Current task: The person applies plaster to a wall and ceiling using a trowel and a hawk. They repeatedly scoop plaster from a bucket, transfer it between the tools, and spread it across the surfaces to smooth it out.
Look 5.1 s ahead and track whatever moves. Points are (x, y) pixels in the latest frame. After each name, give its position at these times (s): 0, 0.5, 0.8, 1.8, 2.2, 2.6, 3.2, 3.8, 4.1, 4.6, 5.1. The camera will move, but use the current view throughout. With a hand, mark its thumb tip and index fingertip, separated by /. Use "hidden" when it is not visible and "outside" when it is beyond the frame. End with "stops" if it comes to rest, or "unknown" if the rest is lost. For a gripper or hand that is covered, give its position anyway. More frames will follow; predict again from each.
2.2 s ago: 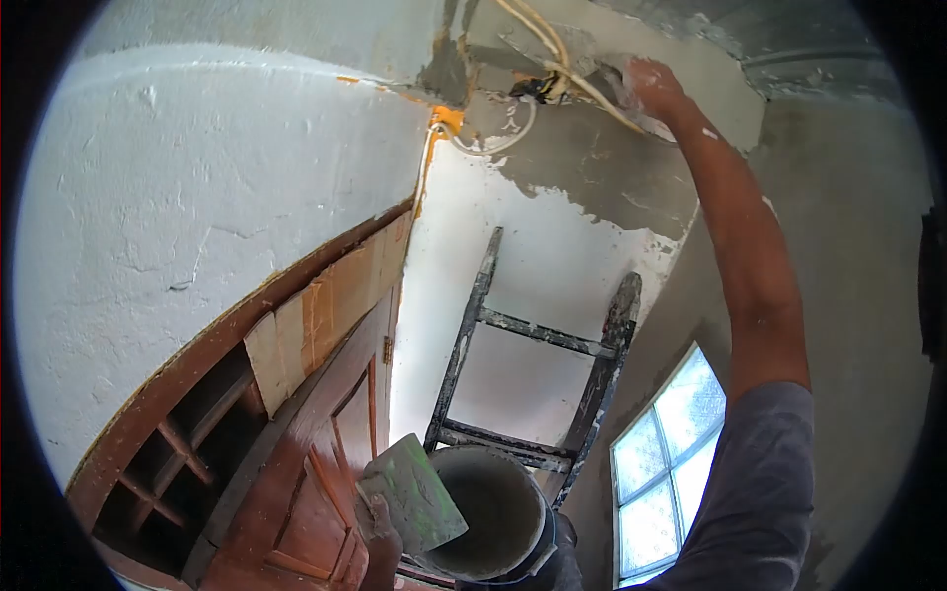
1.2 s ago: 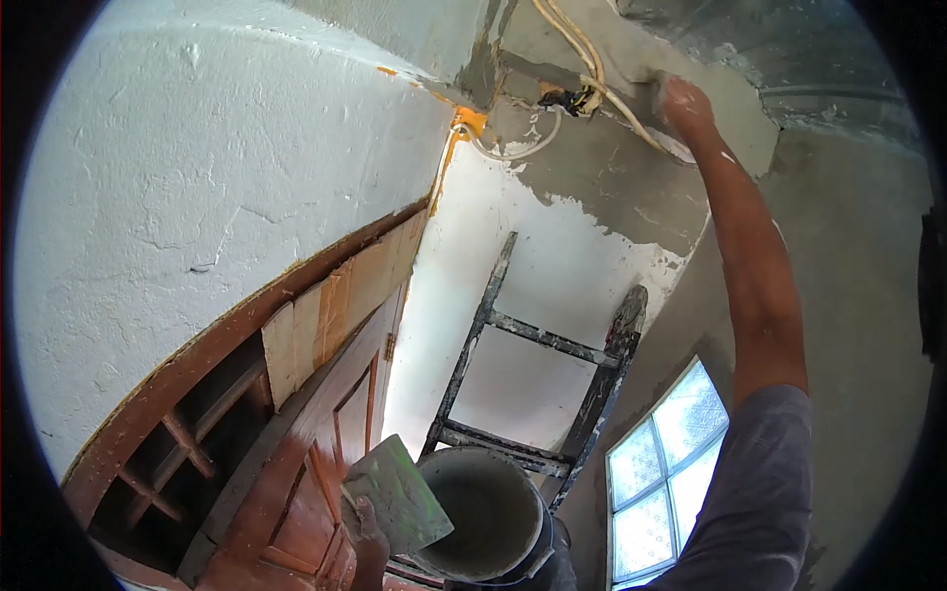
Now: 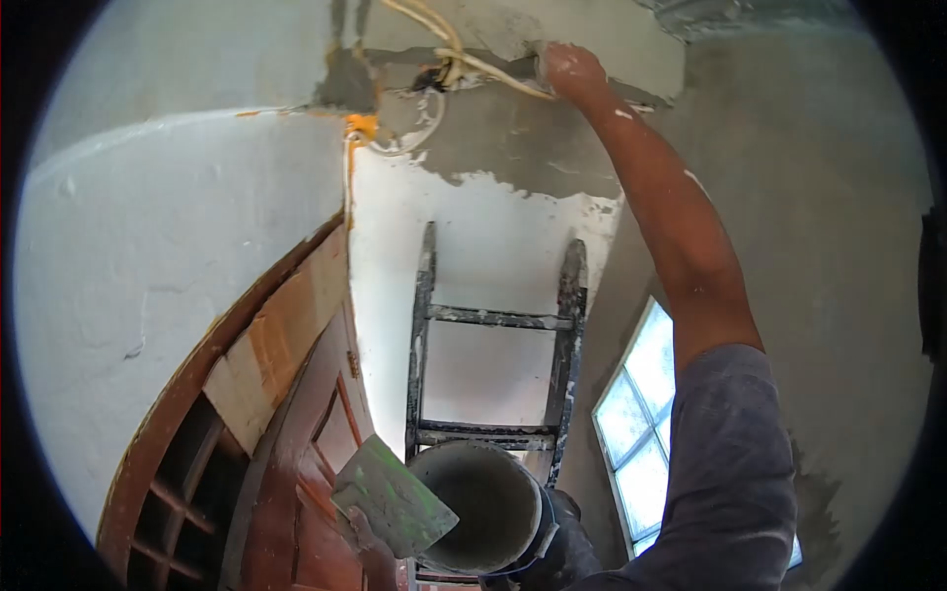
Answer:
pointed metal trowel: (530, 59) (672, 96) (579, 58) (497, 430) (472, 480) (492, 422) (665, 136) (579, 134) (500, 484) (485, 523) (485, 523)
green plastering hawk: (394, 496) (404, 500) (416, 494) (344, 462) (333, 437) (424, 477) (377, 530) (389, 534) (383, 547) (438, 502) (546, 442)
left hand: (351, 510)/(348, 494) (359, 509)/(352, 490) (367, 500)/(369, 485) (288, 469)/(299, 446) (285, 461)/(281, 430) (421, 500)/(387, 473) (346, 536)/(330, 513) (343, 539)/(340, 519) (332, 546)/(348, 528) (397, 524)/(411, 502) outside
right hand: (549, 63)/(549, 58) (658, 132)/(663, 130) (593, 108)/(590, 102) (527, 502)/(515, 484) (501, 533)/(489, 534) (526, 491)/(502, 489) (643, 183)/(657, 168) (586, 190)/(595, 173) (555, 485)/(549, 463) (464, 554)/(454, 542) (563, 477)/(556, 471)

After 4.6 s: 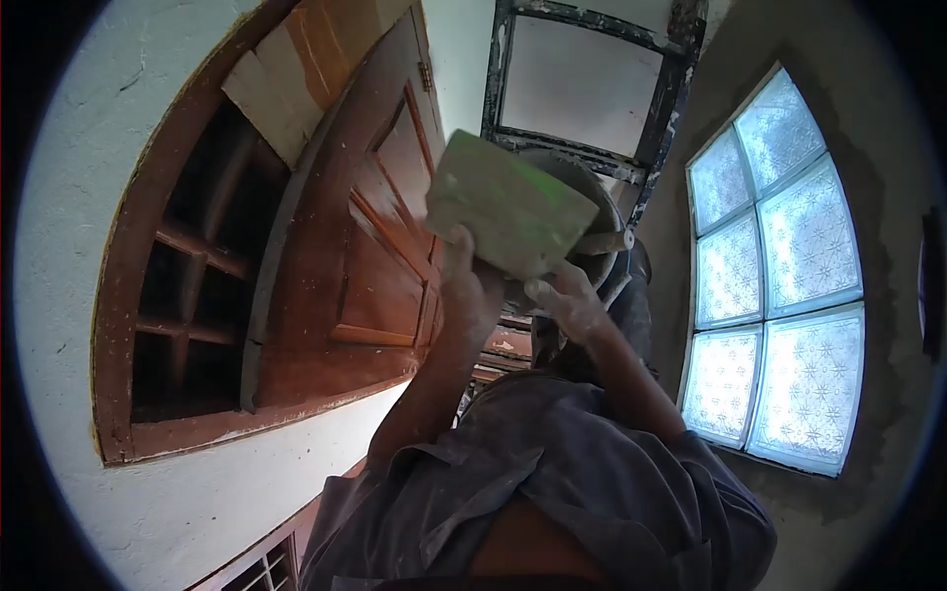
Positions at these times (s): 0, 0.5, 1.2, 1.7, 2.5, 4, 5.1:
green plastering hawk: (509, 204) (645, 162) (618, 196) (638, 178) hidden (587, 123) (636, 178)
plaster bucket: (559, 229) (559, 229) (559, 229) (559, 229) (536, 233) (528, 233) (541, 69)
left hand: (456, 227)/(477, 203) (472, 527)/(513, 502) (567, 450)/(611, 451) (593, 546)/(606, 533) (489, 270)/(483, 257) (450, 285)/(454, 272) (459, 115)/(464, 116)
right hand: (529, 279)/(520, 263) (657, 211)/(649, 202) (647, 235)/(638, 221) (662, 221)/(652, 211) (609, 127)/(604, 126) (605, 138)/(606, 147) (614, 151)/(616, 150)

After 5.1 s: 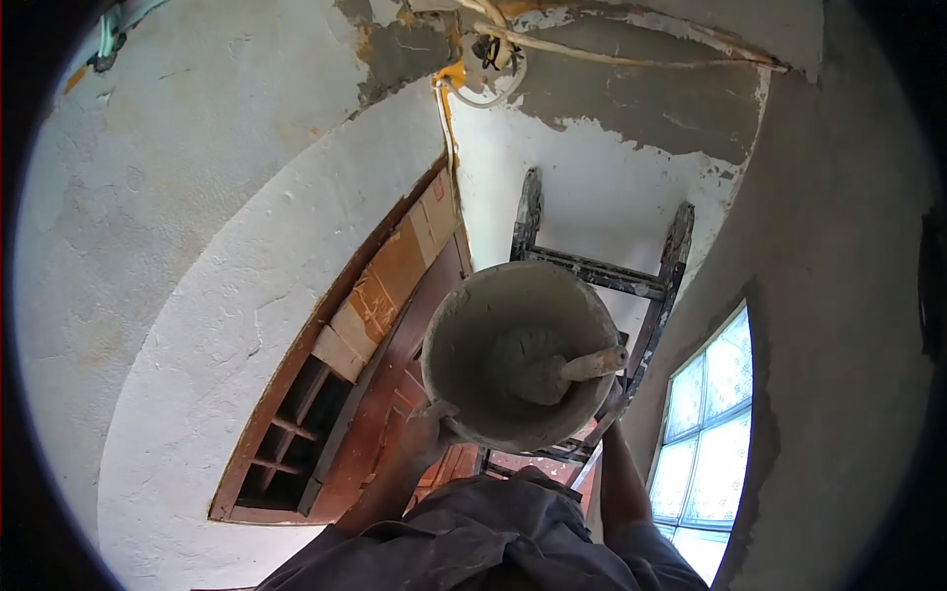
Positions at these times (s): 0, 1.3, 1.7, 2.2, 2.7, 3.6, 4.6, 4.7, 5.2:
pointed metal trowel: (553, 377) (553, 377) (553, 377) (553, 377) (553, 377) (568, 364) (614, 352) (616, 376) (524, 376)
green plastering hawk: (610, 402) (658, 358) (658, 342) (657, 346) (691, 292) (470, 305) (575, 281) (577, 287) (561, 311)
plaster bucket: (519, 356) (562, 344) (562, 344) (562, 344) (562, 344) (562, 344) (559, 393) (557, 398) (537, 404)
left hand: (452, 403)/(461, 392) (479, 375)/(479, 372) (471, 504)/(466, 507) (499, 489)/(497, 491) (551, 413)/(562, 418) (445, 321)/(459, 318) (547, 263)/(533, 269) (550, 265)/(541, 271) (529, 289)/(529, 286)
right hand: (594, 381)/(599, 377) (662, 368)/(669, 363) (666, 357)/(670, 350) (661, 355)/(668, 350) (696, 320)/(704, 314) (600, 366)/(604, 364) (639, 396)/(653, 372) (632, 414)/(638, 406) (544, 421)/(546, 399)

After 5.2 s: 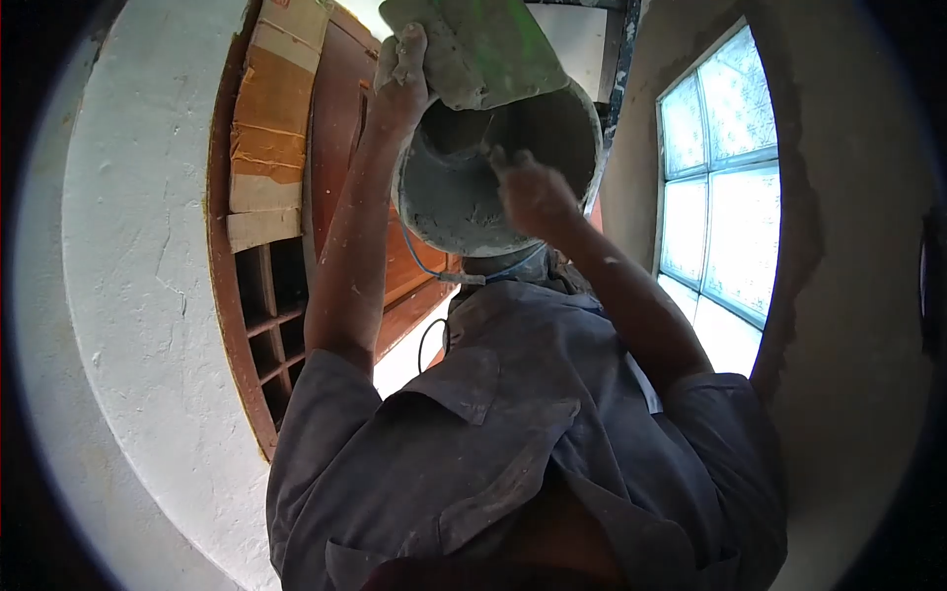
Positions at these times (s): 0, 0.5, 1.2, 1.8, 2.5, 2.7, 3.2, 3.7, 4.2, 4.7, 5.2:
pointed metal trowel: (468, 136) (469, 173) (524, 191) (491, 180) (477, 160) (482, 158) (486, 142) (527, 173) (537, 135) (516, 188) (512, 144)
green plastering hawk: (476, 47) (508, 61) (487, 66) (520, 71) (513, 68) (511, 70) (529, 70) (505, 64) (519, 68) (504, 57) (526, 60)
plaster bucket: (499, 163) (504, 166) (499, 166) (508, 169) (508, 167) (508, 169) (519, 170) (511, 169) (520, 172) stops
left hand: (415, 38)/(423, 33) (435, 26)/(449, 29) (408, 35)/(422, 36) (441, 29)/(456, 32) (448, 22)/(458, 27) (442, 29)/(449, 32) (464, 24)/(469, 31) (439, 32)/(441, 36) (468, 32)/(470, 40) (441, 27)/(449, 35) (469, 37)/(473, 41)
right hand: (509, 186)/(502, 157) (520, 208)/(509, 189) (569, 235)/(548, 205) (533, 216)/(523, 191) (524, 205)/(513, 184) (534, 204)/(520, 178) (529, 191)/(521, 172) (551, 213)/(551, 203) (546, 184)/(556, 176) (539, 207)/(545, 203) (532, 201)/(535, 196)

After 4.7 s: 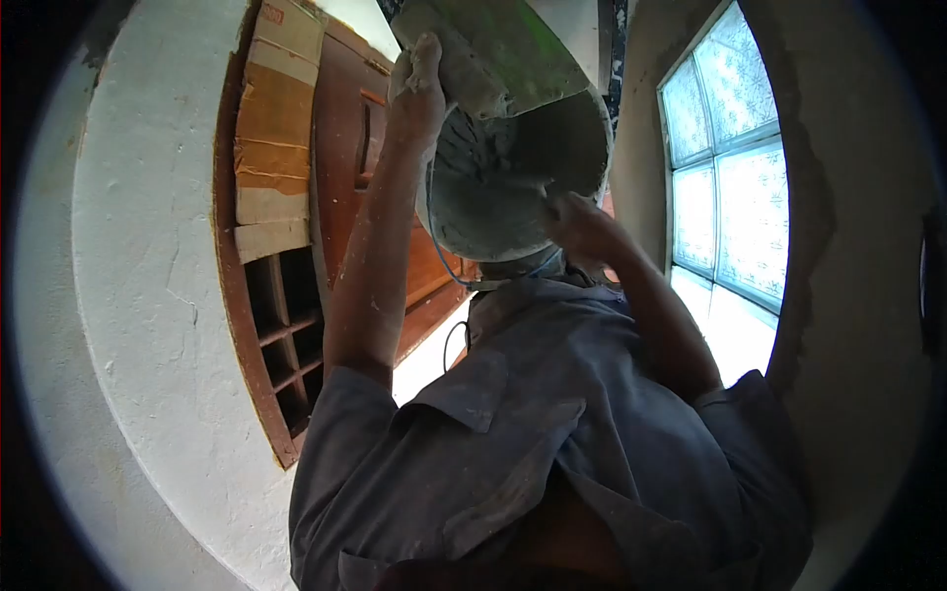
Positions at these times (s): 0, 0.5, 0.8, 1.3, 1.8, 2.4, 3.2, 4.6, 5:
pointed metal trowel: (521, 186) (515, 142) (529, 183) (550, 146) (530, 193) (507, 178) (509, 121) (519, 128) (531, 111)
green plastering hawk: (491, 53) (514, 55) (500, 45) (518, 36) (560, 49) (472, 19) (340, 129) (409, 135) (414, 141)
plaster bucket: (515, 165) (525, 168) (528, 164) (535, 167) (510, 161) (503, 165) (492, 142) stops
left hand: (424, 29)/(436, 37) (453, 36)/(461, 41) (437, 40)/(439, 41) (451, 38)/(462, 52) (523, 47)/(508, 63) (407, 38)/(431, 34) (280, 177)/(302, 149) (352, 163)/(374, 141) (359, 168)/(382, 147)
right hand: (543, 203)/(550, 199) (535, 197)/(538, 192) (553, 232)/(551, 218) (559, 207)/(564, 187) (538, 242)/(548, 235) (554, 212)/(538, 223) (602, 196)/(568, 196) (530, 175)/(536, 158) (557, 161)/(567, 157)

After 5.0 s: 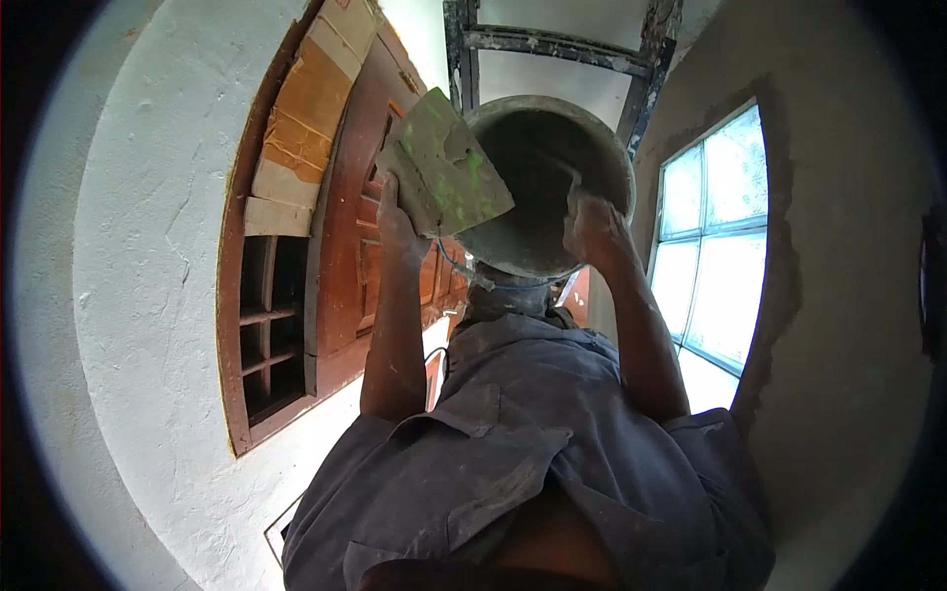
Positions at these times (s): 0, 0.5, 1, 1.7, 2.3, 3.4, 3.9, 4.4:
pointed metal trowel: (556, 165) (567, 166) (575, 191) (564, 216) (538, 202) (599, 184) (609, 70) (598, 92)
green plastering hawk: (444, 164) (448, 167) (451, 170) (465, 188) (444, 180) (396, 92) (398, 56) (448, 62)
left hand: (388, 175)/(411, 161) (391, 179)/(415, 164) (392, 180)/(416, 164) (407, 196)/(425, 178) (389, 189)/(411, 168) (321, 107)/(364, 66) (321, 97)/(345, 62) (369, 108)/(377, 68)
right hand: (569, 215)/(578, 213) (581, 222)/(583, 210) (583, 245)/(586, 236) (546, 274)/(560, 264) (579, 246)/(566, 250) (628, 216)/(633, 192) (636, 199)/(644, 165) (660, 184)/(668, 160)

